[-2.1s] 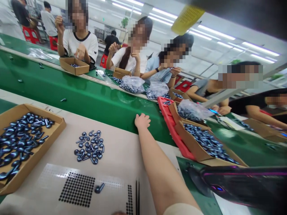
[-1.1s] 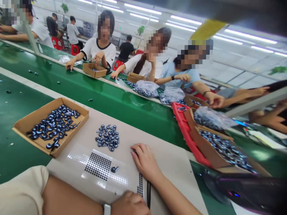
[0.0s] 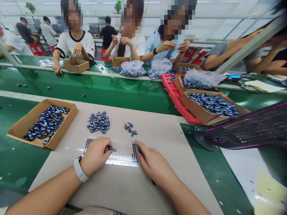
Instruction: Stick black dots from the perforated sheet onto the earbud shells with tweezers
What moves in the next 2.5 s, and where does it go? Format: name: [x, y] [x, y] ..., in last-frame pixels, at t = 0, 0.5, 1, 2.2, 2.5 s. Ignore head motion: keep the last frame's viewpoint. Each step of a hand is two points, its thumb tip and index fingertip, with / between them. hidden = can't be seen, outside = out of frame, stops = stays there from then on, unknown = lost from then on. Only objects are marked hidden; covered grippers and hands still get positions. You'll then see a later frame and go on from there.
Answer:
black tweezers: [145, 164] [145, 159] [149, 148] [150, 144] [151, 143]
blue earbud shell: [111, 149] [114, 149] hidden [97, 134] [97, 134]
left hand: [110, 149]/[111, 150] [113, 149]/[114, 149] [101, 134]/[104, 125] [134, 137]/[137, 134] [139, 140]/[141, 137]
right hand: [139, 151]/[133, 141] [144, 147]/[137, 141] [150, 145]/[142, 141] [160, 142]/[152, 137] [158, 144]/[154, 140]

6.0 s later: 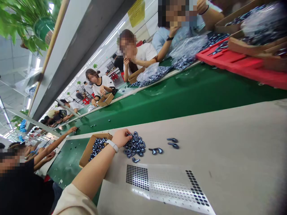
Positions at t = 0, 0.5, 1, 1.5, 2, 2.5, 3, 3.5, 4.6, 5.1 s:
black tweezers: hidden hidden [232, 208] [193, 167] [190, 169] [182, 183] [180, 175] [180, 175] [179, 173] [181, 180]
small bunch of blue earbud shells: [163, 148] [163, 148] [175, 141] hidden hidden hidden hidden hidden hidden hidden
blue earbud shell: hidden hidden hidden hidden hidden hidden hidden hidden [140, 132] [152, 181]
left hand: [132, 135]/[130, 135] [140, 149]/[137, 140] [188, 155]/[185, 145] [140, 150]/[140, 143] [142, 159]/[127, 139] [143, 149]/[137, 139] [125, 118]/[122, 116] [126, 119]/[125, 118] [144, 135]/[144, 132] [162, 196]/[163, 186]

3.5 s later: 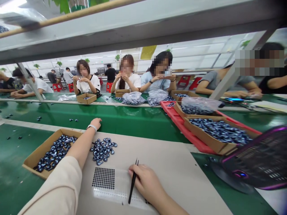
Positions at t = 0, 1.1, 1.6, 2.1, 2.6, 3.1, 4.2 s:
black tweezers: [133, 181] [134, 179] [134, 185] [139, 162] [148, 174] [148, 172] [194, 210]
blue earbud shell: hidden [124, 140] [141, 183] [143, 191] [138, 186] [118, 194] [115, 176]
left hand: [102, 123]/[101, 121] [127, 143]/[127, 140] [146, 196]/[150, 187] [150, 206]/[156, 197] [151, 201]/[150, 189] [122, 166]/[116, 204] [128, 157]/[111, 182]
right hand: [131, 170]/[130, 175] [131, 169]/[128, 171] [131, 170]/[129, 173] [130, 170]/[127, 171] [135, 165]/[131, 161] [135, 164]/[131, 162] [164, 186]/[161, 175]

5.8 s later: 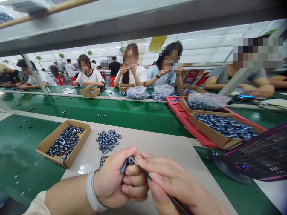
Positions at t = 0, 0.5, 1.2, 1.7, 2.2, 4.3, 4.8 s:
black tweezers: hidden [173, 189] [167, 193] [164, 194] [167, 192] hidden hidden
blue earbud shell: [127, 164] [127, 162] [127, 162] [127, 163] [128, 162] [131, 170] [131, 169]
left hand: [138, 145]/[124, 170] [138, 145]/[123, 171] [139, 145]/[123, 170] [138, 145]/[123, 171] [138, 144]/[125, 169] [144, 147]/[132, 174] [144, 147]/[131, 172]

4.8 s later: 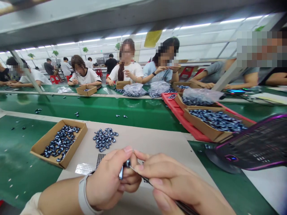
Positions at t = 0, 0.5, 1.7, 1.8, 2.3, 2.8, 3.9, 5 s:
black tweezers: hidden [167, 189] [177, 194] [177, 194] [179, 189] [179, 190] [173, 197] [239, 193]
blue earbud shell: [125, 167] [124, 162] [123, 162] [123, 161] [122, 160] [123, 159] [124, 162] [122, 144]
left hand: [138, 145]/[126, 170] [137, 141]/[130, 163] [136, 144]/[118, 168] [135, 144]/[119, 168] [134, 142]/[118, 167] [133, 142]/[118, 169] [133, 143]/[119, 169] [125, 129]/[122, 146]

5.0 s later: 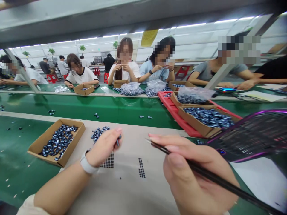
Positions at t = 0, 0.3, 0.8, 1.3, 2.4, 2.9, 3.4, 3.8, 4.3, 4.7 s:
black tweezers: [215, 177] [172, 153] [155, 153] [154, 152] [155, 149] stops
blue earbud shell: [118, 140] [102, 135] hidden hidden hidden hidden hidden hidden hidden hidden
blue earbud shell: [141, 116] [141, 116] [153, 116] hidden hidden hidden hidden hidden hidden hidden
handful of blue earbud shells: [96, 116] [96, 116] [96, 116] [96, 116] [106, 117] [110, 119] [109, 115] [118, 117] [130, 120] hidden
left hand: [121, 126]/[118, 143] [104, 134]/[103, 136] [151, 120]/[150, 116] [156, 122]/[155, 119] [109, 119]/[109, 116] [114, 120]/[112, 119] [113, 116]/[112, 114] [119, 119]/[118, 118] [134, 122]/[133, 119] [135, 120]/[134, 118]
right hand: [165, 152]/[169, 147] [149, 142]/[146, 144] [143, 150]/[144, 154] [143, 148]/[143, 153] stops

